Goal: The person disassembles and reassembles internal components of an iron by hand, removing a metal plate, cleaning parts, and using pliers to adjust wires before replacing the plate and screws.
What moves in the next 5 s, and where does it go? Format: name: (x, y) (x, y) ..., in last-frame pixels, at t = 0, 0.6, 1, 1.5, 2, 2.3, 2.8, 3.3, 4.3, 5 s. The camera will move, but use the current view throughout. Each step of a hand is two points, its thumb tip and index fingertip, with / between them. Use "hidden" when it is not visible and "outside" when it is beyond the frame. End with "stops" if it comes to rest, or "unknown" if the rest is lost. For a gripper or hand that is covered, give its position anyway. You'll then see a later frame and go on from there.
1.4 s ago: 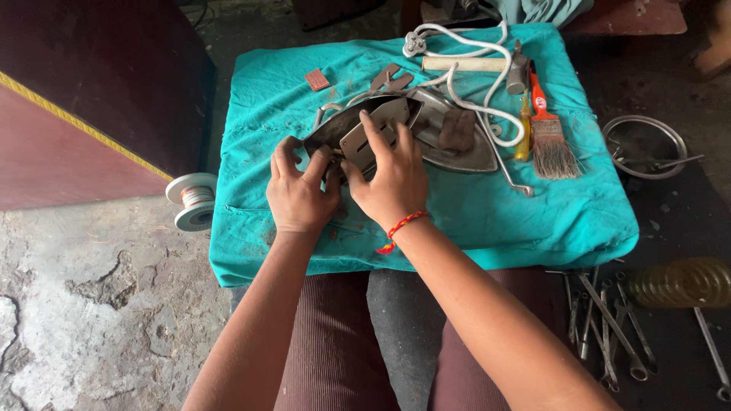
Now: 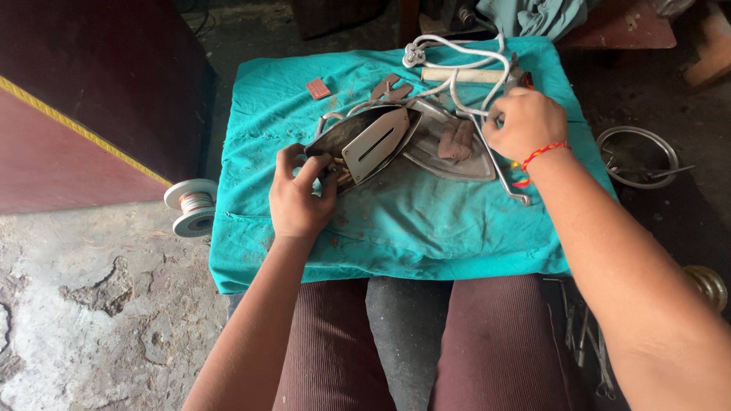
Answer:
open iron housing with slotted metal plate: (361, 144) (359, 141) (361, 140) (360, 139) (361, 134) (362, 127) stops
left hand: (332, 176)/(326, 157) (330, 175)/(326, 156) (328, 175)/(313, 149) (329, 172)/(302, 139) (324, 168)/(313, 119) (330, 157)/(309, 116) stops
right hand: (489, 121)/(491, 121) (336, 164)/(336, 160) (334, 163)/(332, 159) (333, 160)/(330, 157) (333, 157)/(324, 150) (337, 149)/(328, 139) stops

